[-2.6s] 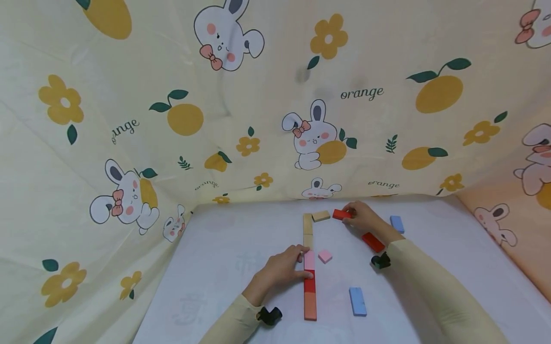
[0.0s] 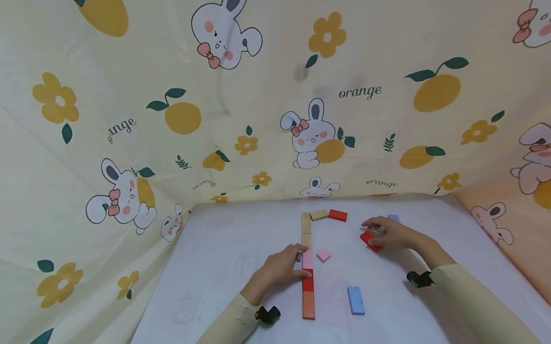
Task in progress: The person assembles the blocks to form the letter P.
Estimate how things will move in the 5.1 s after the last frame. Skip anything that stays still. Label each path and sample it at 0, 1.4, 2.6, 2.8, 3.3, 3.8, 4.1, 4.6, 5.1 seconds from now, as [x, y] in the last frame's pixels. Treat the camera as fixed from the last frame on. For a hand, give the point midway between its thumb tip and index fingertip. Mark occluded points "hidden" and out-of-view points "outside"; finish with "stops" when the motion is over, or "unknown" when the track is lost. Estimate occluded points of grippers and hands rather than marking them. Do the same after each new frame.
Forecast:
red rectangular block: [371, 241] [364, 235] [353, 228] stops
right hand: [369, 234] [368, 235] [357, 229] [357, 229] [356, 229] [356, 225] [352, 228] [334, 249] [328, 255]

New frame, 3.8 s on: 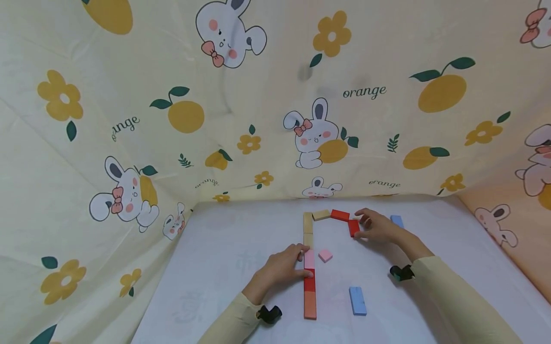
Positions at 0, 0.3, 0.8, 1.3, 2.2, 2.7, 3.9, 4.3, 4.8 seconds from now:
small pink square block: [325, 255] [325, 255] [325, 255] [325, 255] [320, 248] stops
right hand: [358, 226] [354, 228] [336, 250] [330, 255] [325, 249] [324, 248] [335, 255] [349, 274] [358, 288]

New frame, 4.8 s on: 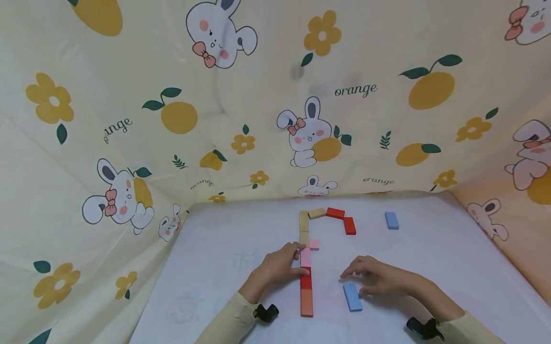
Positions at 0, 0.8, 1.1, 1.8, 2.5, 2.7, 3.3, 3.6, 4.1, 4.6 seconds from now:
blue rectangular block: [352, 296] [352, 296] [352, 297] [346, 284] [339, 256] [337, 252] [332, 246] stops
right hand: [353, 285] [351, 289] [351, 292] [352, 281] [346, 256] [345, 253] [339, 246] stops

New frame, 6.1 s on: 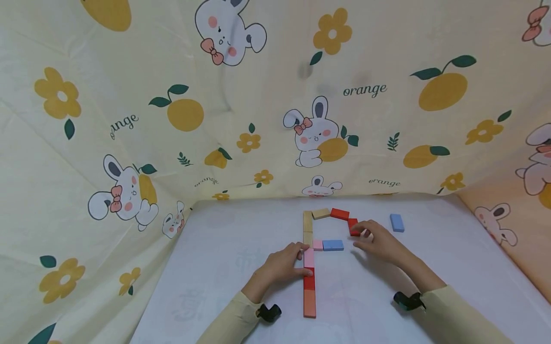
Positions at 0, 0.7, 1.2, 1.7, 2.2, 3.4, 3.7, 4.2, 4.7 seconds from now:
blue rectangular block: [397, 223] [397, 223] [397, 223] [398, 222] [399, 226] [364, 241] [357, 242] stops
right hand: [357, 237] [392, 223] [400, 221] [401, 224] [403, 227] [370, 243] [363, 244] stops

